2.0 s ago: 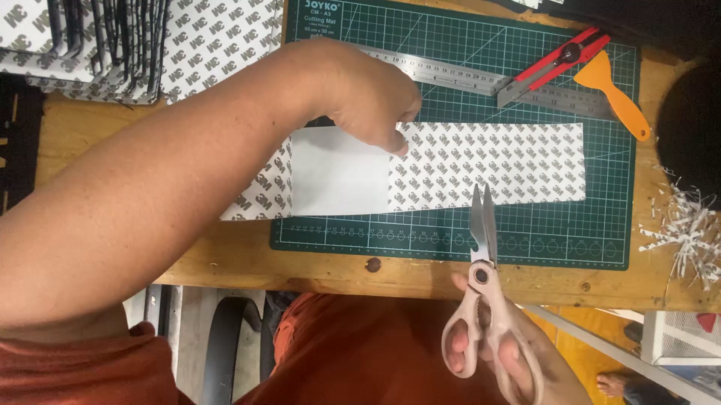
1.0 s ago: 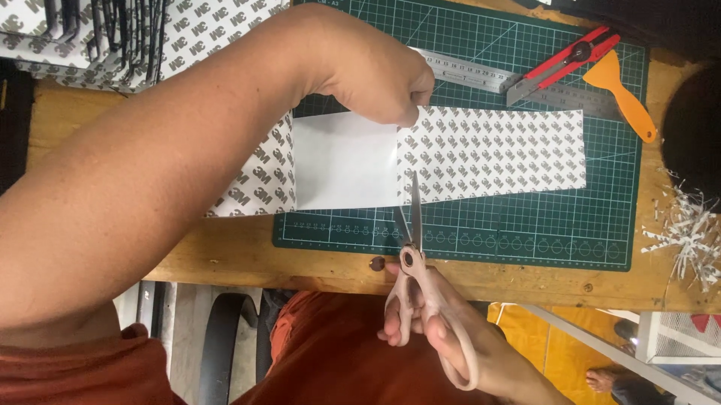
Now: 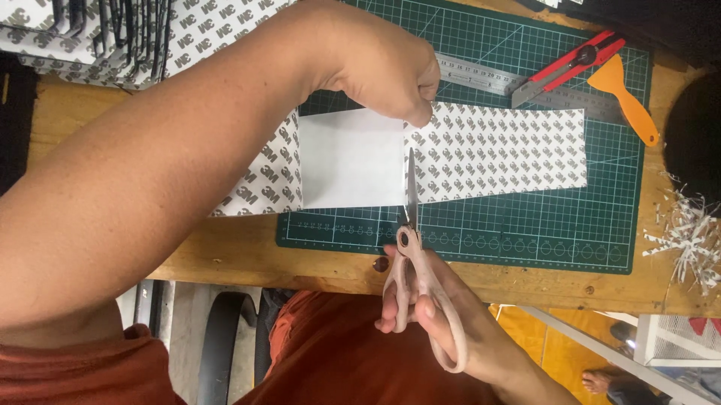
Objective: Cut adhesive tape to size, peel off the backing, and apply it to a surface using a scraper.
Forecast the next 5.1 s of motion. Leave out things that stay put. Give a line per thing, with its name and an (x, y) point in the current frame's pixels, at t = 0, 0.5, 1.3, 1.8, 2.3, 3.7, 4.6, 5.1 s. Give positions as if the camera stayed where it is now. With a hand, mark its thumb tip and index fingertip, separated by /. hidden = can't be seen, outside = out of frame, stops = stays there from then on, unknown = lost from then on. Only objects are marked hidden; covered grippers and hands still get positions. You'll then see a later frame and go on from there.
right hand: (422, 305)/(385, 248) (421, 298)/(385, 243) (420, 292)/(384, 240) (418, 295)/(386, 241) (417, 293)/(383, 240) (416, 284)/(381, 256) (411, 280)/(382, 260) (409, 280)/(379, 259)

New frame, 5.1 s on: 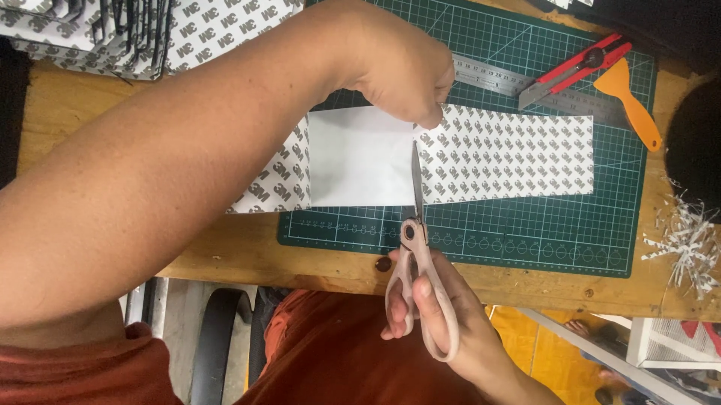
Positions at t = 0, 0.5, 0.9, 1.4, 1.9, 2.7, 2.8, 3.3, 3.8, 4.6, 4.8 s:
pink-handled scissors: (410, 233) (411, 232) (411, 232) (411, 232) (410, 234) (406, 241) (408, 243) (419, 215) (421, 196) (420, 187) (421, 187)
rectangular 3M tape-covered piece: (506, 154) (506, 154) (507, 155) (505, 154) (505, 154) (501, 144) (501, 142) (502, 144) (500, 141) stops
left hand: (434, 122)/(423, 116) (432, 119)/(419, 120) (430, 118)/(417, 120) (428, 118)/(417, 121) (434, 122)/(421, 117) (415, 99)/(400, 97) (424, 106)/(406, 87) (426, 85)/(409, 80) (450, 89)/(398, 99) stops
right hand: (418, 283)/(386, 259) (416, 283)/(384, 262) (417, 283)/(383, 261) (418, 285)/(387, 258) (415, 289)/(388, 257) (409, 298)/(382, 262) (413, 304)/(384, 265) (429, 271)/(396, 229) (421, 240)/(389, 203) (417, 226)/(387, 208) (419, 228)/(389, 211)

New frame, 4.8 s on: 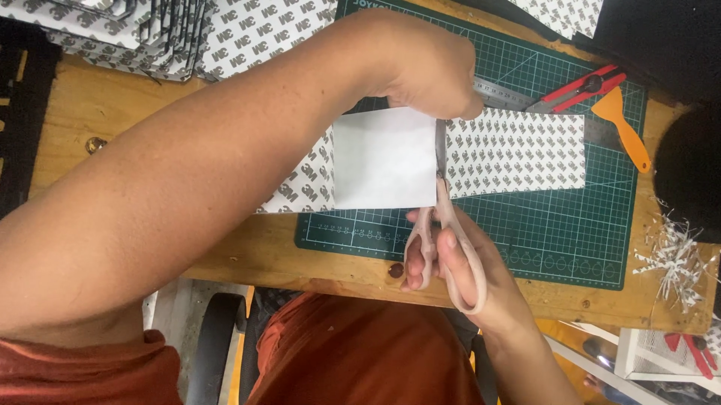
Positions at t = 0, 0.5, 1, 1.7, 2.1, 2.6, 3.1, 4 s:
pink-handled scissors: (440, 197) (447, 196) (447, 197) (450, 196) (448, 196) (448, 195) (451, 194) (515, 265)
left hand: (468, 106)/(422, 114) (463, 105)/(420, 115) (454, 104)/(426, 112) (449, 104)/(430, 107) (452, 105)/(429, 109) (453, 106)/(432, 106) (452, 102)/(438, 98) (466, 81)/(431, 90)
right hand: (442, 235)/(405, 219) (441, 235)/(407, 221) (442, 235)/(408, 225) (438, 235)/(405, 226) (437, 234)/(407, 224) (434, 233)/(407, 225) (439, 233)/(412, 221) (488, 323)/(469, 279)

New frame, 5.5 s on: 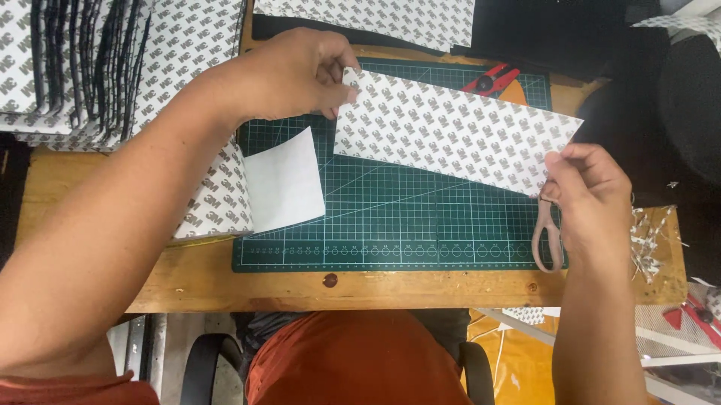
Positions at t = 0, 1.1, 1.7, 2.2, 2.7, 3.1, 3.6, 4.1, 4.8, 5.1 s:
roll of 3M adhesive tape: (214, 194) (214, 194) (189, 188) (195, 184) (183, 188) (174, 190) (167, 191) (153, 191) (164, 188) (160, 191)
rectangular 3M tape-covered piece: (453, 130) (427, 130) (392, 99) stops
left hand: (355, 95)/(356, 79) (339, 24)/(331, 41) (236, 229)/(173, 149) (239, 221)/(192, 166) (224, 228)/(179, 171) (198, 227)/(165, 174) (211, 237)/(133, 191) (181, 242)/(103, 187) (190, 232)/(114, 200) (162, 230)/(105, 198)
right hand: (551, 156)/(559, 155) (524, 139)/(527, 137) (464, 120)/(481, 102) (332, 190)/(334, 195) (334, 192)/(341, 193) (339, 200)/(342, 208) (365, 207)/(367, 216) (414, 213)/(413, 219) (466, 209)/(464, 216) (479, 212)/(479, 219)

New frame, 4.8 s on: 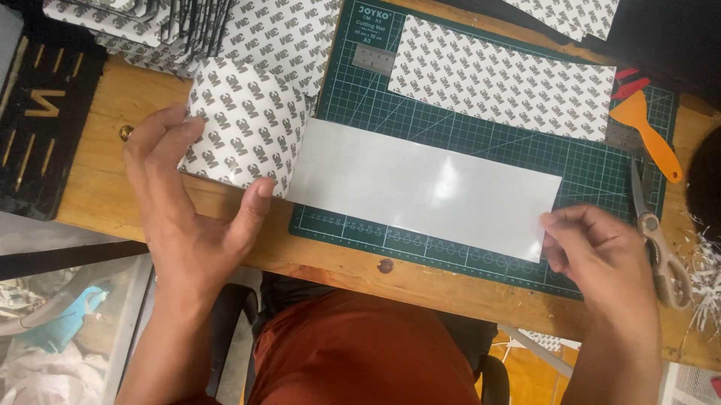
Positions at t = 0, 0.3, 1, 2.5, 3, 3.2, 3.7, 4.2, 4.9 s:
roll of 3M adhesive tape: (246, 126) (241, 128) (249, 128) (272, 132) (270, 130) (272, 130) (275, 131) (283, 130) (281, 129)
left hand: (267, 180)/(198, 126) (241, 172)/(189, 123) (220, 168)/(186, 125) (252, 176)/(222, 124) (242, 171)/(217, 126) (251, 172)/(221, 125) (254, 178)/(224, 127) (264, 181)/(233, 126) (283, 185)/(236, 128)
right hand: (546, 221)/(542, 228) (559, 227)/(556, 235) (571, 225)/(568, 235) (592, 226)/(597, 234) (611, 235)/(612, 243) (616, 233)/(617, 241) (654, 238)/(664, 244) (592, 251)/(600, 248) (584, 250)/(594, 246)

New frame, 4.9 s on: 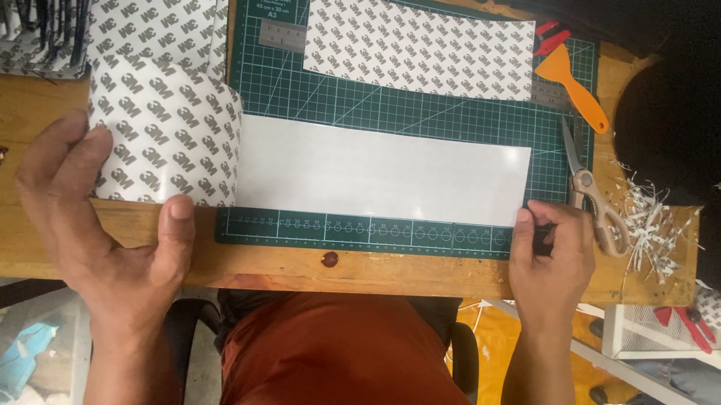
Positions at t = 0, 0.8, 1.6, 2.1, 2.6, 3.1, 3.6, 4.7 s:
rectangular 3M tape-covered piece: (419, 49) (419, 49) (434, 47) outside (519, 15) (444, 12) (406, 13) (391, 25)
left hand: (180, 197)/(104, 138) (183, 208)/(109, 136) (329, 238)/(286, 163) (404, 72)/outside (371, 78)/(331, 26) (459, 161)/(460, 107) (425, 135)/(422, 115) (427, 122)/(425, 117)
right hand: (525, 214)/(533, 209) (565, 205)/(566, 196) (523, 74)/(545, 51) (695, 43)/(719, 8) (637, 49)/(666, 17) (483, 116)/(520, 88) (443, 161)/(444, 95) (450, 143)/(444, 95)

